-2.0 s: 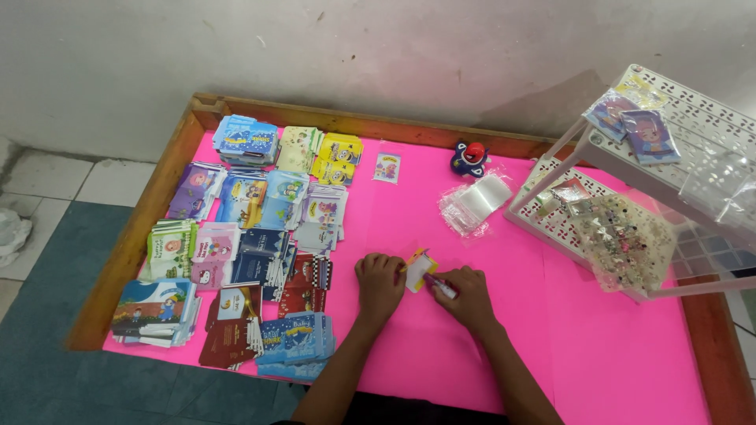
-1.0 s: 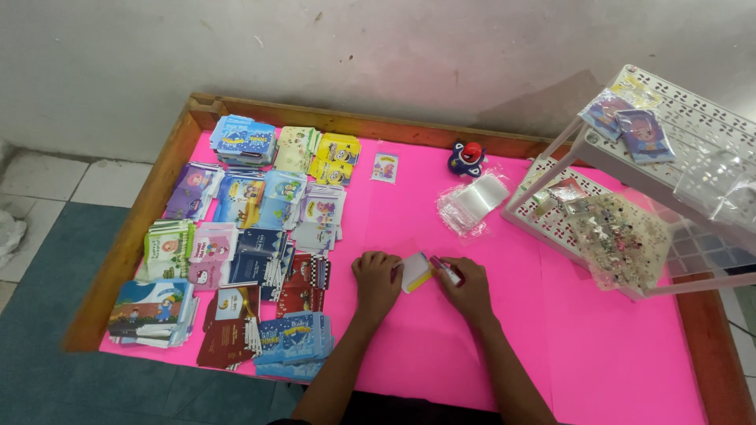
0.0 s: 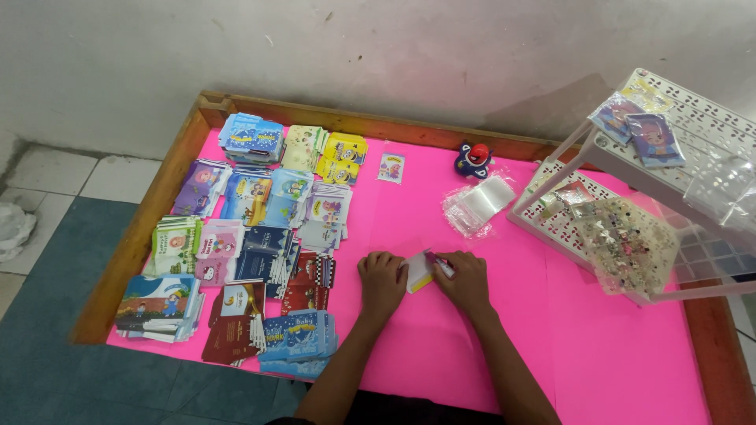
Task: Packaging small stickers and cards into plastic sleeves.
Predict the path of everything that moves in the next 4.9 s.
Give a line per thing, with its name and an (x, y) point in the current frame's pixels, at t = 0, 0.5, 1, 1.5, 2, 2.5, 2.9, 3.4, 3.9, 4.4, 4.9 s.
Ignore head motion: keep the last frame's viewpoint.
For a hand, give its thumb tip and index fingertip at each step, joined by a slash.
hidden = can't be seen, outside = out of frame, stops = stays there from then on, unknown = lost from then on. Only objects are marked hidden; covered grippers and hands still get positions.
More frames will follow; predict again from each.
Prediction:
purple and white glue stick: (441, 264) (440, 261) (450, 286) (445, 289) (430, 297) (446, 273) (448, 258) (535, 265) stops
left hand: (406, 265)/(404, 262) (407, 265)/(402, 263) (406, 266)/(404, 262) (407, 267)/(404, 263) (407, 266)/(405, 263) (407, 266)/(405, 262) (408, 266)/(407, 263) (425, 282)/(413, 247) (430, 288)/(425, 276) (419, 281)/(423, 278) (417, 280)/(422, 272)
right hand: (435, 267)/(437, 257) (432, 262)/(434, 252) (440, 287)/(443, 276) (436, 290)/(439, 279) (423, 297)/(426, 287) (439, 271)/(442, 264) (446, 263)/(450, 257) (524, 268)/(539, 263) (514, 269)/(541, 261) (518, 270)/(536, 261) (427, 280)/(425, 263)

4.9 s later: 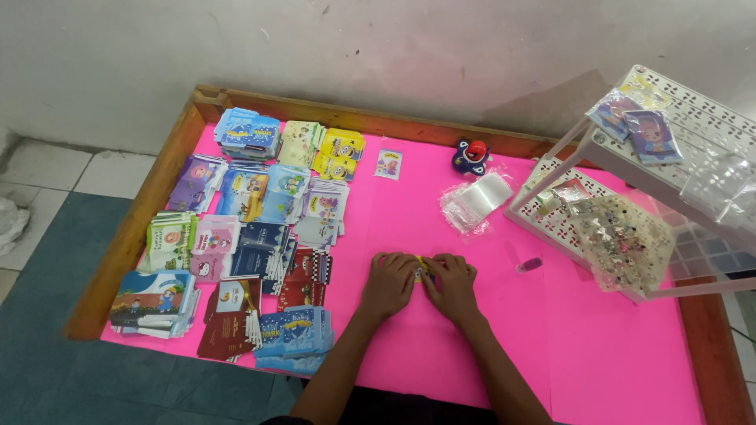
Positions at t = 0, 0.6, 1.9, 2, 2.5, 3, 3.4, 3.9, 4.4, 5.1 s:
clear plastic sleeve: hidden hidden hidden hidden hidden hidden (476, 207) (477, 221) (422, 259) (414, 250)
left hand: (413, 277)/(419, 268) (412, 277)/(417, 268) (414, 268)/(406, 270) (409, 266)/(403, 274) (407, 271)/(407, 271) (408, 269)/(404, 266) (407, 267)/(404, 264) (411, 270)/(407, 267) (417, 282)/(418, 280) (402, 263)/(409, 256)
right hand: (424, 277)/(422, 260) (433, 285)/(427, 261) (415, 281)/(416, 274) (411, 286)/(410, 275) (428, 269)/(429, 271) (442, 251)/(443, 246) (469, 217)/(474, 208) (478, 220)/(477, 217) (431, 259)/(424, 255) (428, 269)/(431, 273)

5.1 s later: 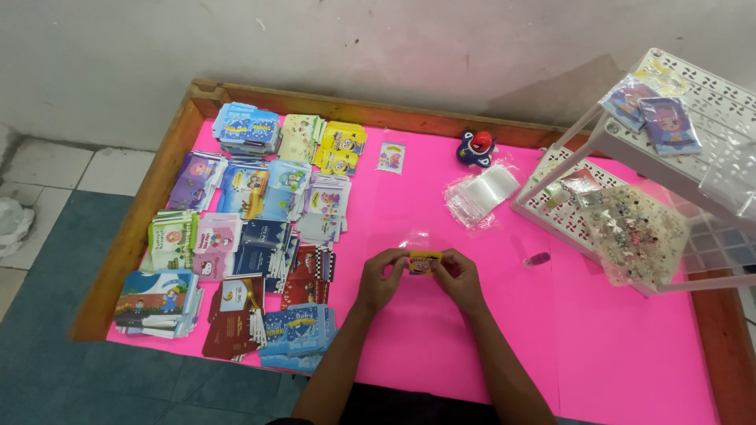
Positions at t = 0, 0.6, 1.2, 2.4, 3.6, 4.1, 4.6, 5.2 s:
yellow cartoon card: (423, 262) (418, 268) (416, 273) (415, 303) (426, 238) (422, 245) (422, 249) (408, 272)
clear plastic sleeve: (416, 246) (414, 253) (413, 256) (410, 259) (414, 266) (416, 262) (417, 260) (409, 263)
right hand: (430, 265)/(433, 270) (426, 269)/(426, 267) (421, 273)/(426, 273) (416, 299)/(417, 296) (432, 240)/(434, 245) (426, 246)/(429, 252) (431, 242)/(435, 222) (415, 258)/(416, 253)

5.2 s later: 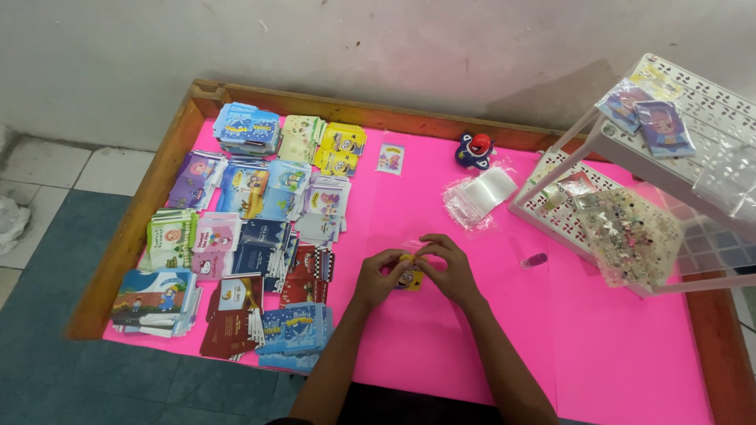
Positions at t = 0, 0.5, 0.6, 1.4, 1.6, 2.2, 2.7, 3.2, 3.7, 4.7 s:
yellow cartoon card: (408, 273) (411, 260) (411, 262) (414, 255) (418, 232) (417, 163) stops
clear plastic sleeve: (409, 264) (411, 256) (411, 256) (414, 248) (419, 226) (416, 160) stops
left hand: (408, 264)/(410, 256) (402, 256)/(401, 253) (403, 257)/(402, 253) (401, 256)/(402, 252) (393, 251)/(394, 240) (397, 252)/(402, 244) (400, 254)/(405, 248) (402, 256)/(407, 251) (409, 263)/(414, 260) (360, 227)/(354, 218)
right hand: (415, 260)/(416, 254) (427, 264)/(429, 244) (426, 267)/(423, 261) (425, 262)/(423, 255) (431, 241)/(431, 234) (409, 189)/(414, 180) (403, 186)/(406, 173) (439, 258)/(432, 247) (432, 264)/(427, 255) (432, 268)/(424, 262)

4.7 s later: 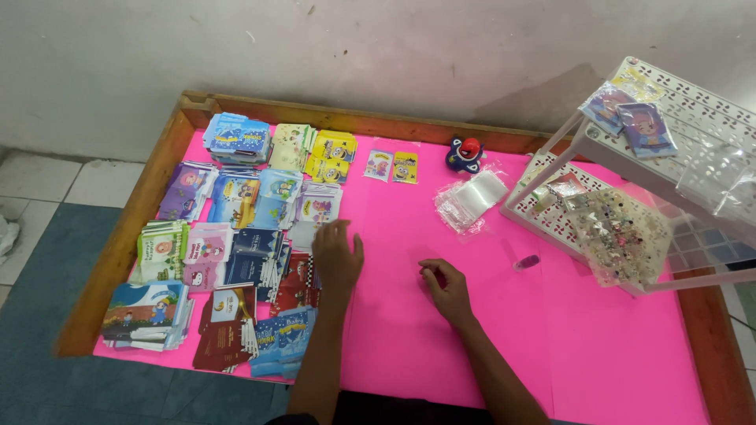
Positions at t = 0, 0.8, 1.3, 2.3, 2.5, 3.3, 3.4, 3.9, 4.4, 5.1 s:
white and lilac folding card: (314, 215) (317, 209) (396, 248) (420, 244) (418, 248) (418, 252) stops
left hand: (353, 232)/(347, 223) (322, 226)/(308, 203) (381, 248)/(394, 239) (413, 275)/(413, 271) (413, 274)/(413, 271) (409, 278)/(411, 270) (410, 278)/(412, 270) (403, 280)/(410, 272) (398, 280)/(411, 271) (401, 285)/(410, 280)
right hand: (426, 272)/(418, 265) (428, 269)/(419, 265) (426, 272)/(438, 243) (429, 266)/(435, 262) (421, 273)/(421, 264) (416, 277)/(416, 268) (415, 277)/(415, 265) (428, 284)/(423, 256) (436, 286)/(425, 257) (441, 284)/(426, 259)

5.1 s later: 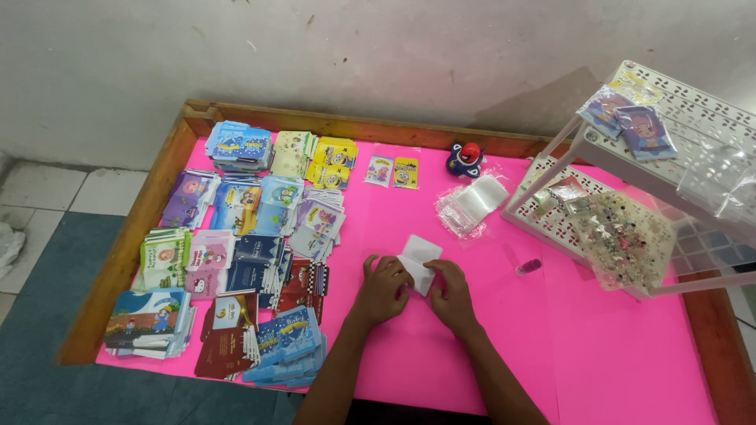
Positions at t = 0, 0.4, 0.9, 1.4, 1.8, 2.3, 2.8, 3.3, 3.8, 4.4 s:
left hand: (401, 291)/(410, 287) (396, 277)/(400, 279) (413, 291)/(410, 289) (408, 288)/(405, 284) (407, 287)/(405, 284) (406, 287)/(405, 256) (403, 287)/(403, 252) (405, 287)/(402, 252) (407, 281)/(404, 267) (408, 286)/(402, 271)
right hand: (441, 290)/(425, 265) (423, 292)/(412, 274) (420, 286)/(416, 279) (415, 288)/(415, 285) (415, 287)/(414, 286) (415, 286)/(416, 283) (420, 288)/(416, 281) (426, 290)/(419, 280) (428, 288)/(419, 280) (437, 277)/(442, 262)

